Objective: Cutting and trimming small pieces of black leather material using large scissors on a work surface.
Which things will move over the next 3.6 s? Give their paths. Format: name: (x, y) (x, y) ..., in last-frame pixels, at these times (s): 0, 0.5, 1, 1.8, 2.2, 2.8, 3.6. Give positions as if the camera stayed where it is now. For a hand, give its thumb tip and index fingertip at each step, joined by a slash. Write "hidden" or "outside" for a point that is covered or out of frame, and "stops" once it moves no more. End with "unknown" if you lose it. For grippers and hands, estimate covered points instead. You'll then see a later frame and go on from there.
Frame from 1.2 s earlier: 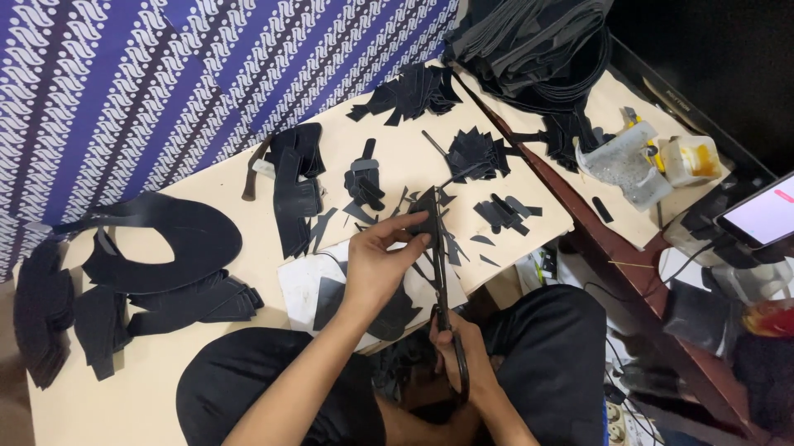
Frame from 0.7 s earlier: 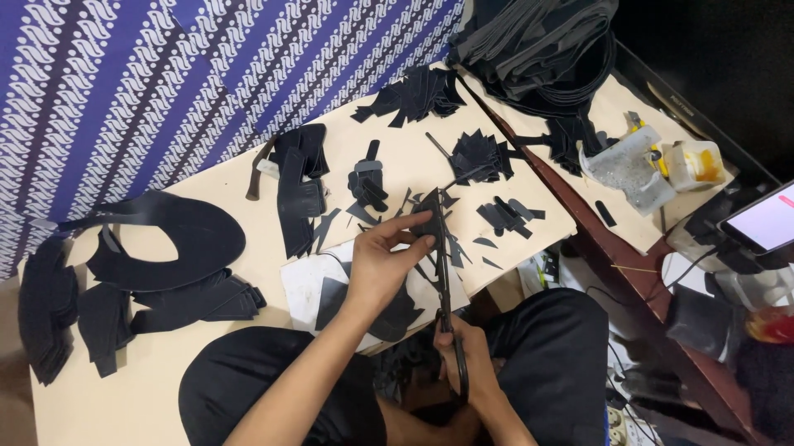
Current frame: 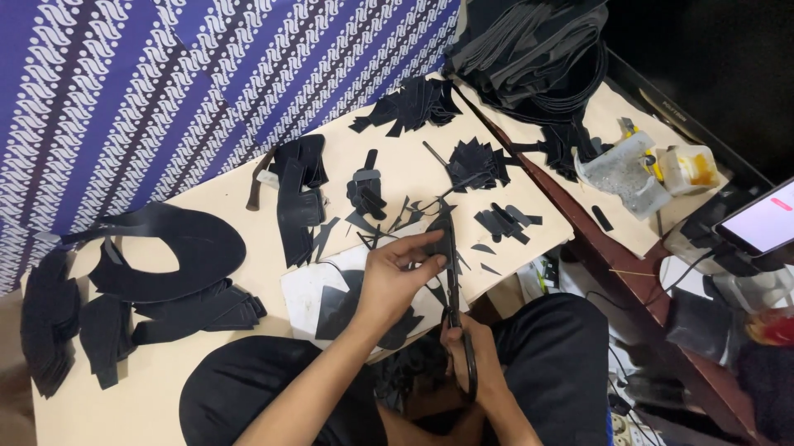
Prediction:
small black leather piece: (438, 237) (449, 254) (448, 255) (429, 240) (423, 237) (419, 232) (426, 232)
left hand: (443, 259)/(442, 235) (448, 272)/(458, 248) (444, 276)/(456, 249) (407, 244)/(423, 226) (403, 237)/(415, 219) (424, 245)/(418, 230) (424, 245)/(422, 225)
right hand: (452, 329)/(447, 346) (464, 329)/(443, 332) (474, 325)/(446, 338) (465, 333)/(452, 354) (460, 333)/(450, 359) (440, 339)/(425, 358) (446, 335)/(433, 355)

